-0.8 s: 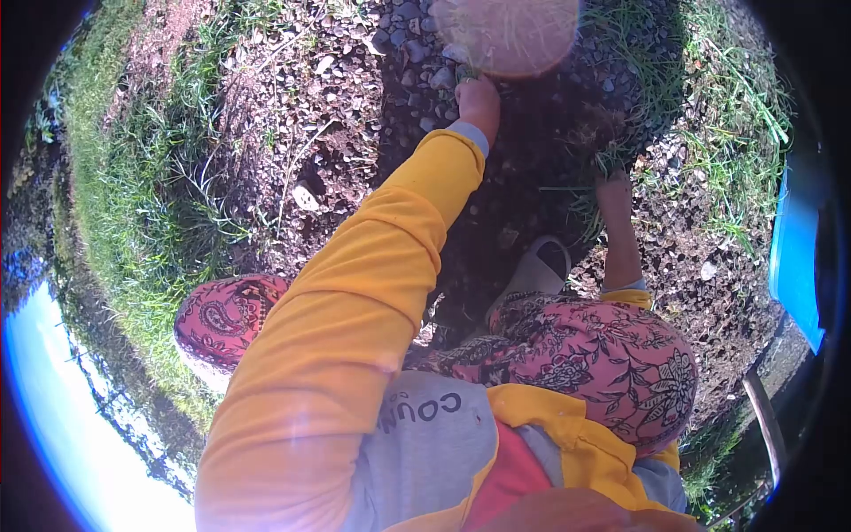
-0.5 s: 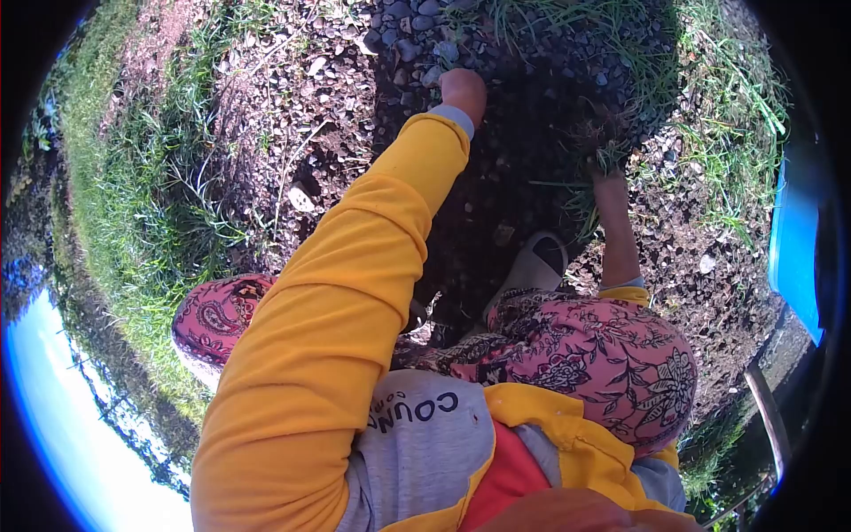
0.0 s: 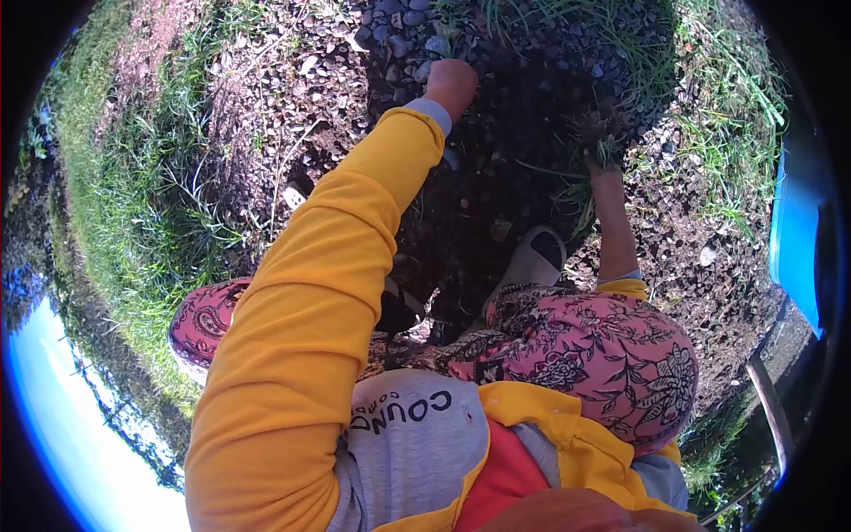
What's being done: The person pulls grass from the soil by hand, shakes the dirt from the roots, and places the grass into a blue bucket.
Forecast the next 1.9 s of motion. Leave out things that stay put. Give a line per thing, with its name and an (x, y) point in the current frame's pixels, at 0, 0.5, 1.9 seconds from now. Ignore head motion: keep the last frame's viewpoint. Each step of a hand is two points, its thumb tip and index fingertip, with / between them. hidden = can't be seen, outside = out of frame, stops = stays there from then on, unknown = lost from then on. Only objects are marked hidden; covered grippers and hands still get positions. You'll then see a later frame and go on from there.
clump of grass with soil-covered roots: (596, 146) (596, 146) (701, 161)
left hand: (463, 82)/(460, 82) (456, 87)/(454, 88) (449, 103)/(444, 102)
right hand: (587, 153)/(592, 155) (593, 149)/(587, 150) (691, 158)/(683, 152)

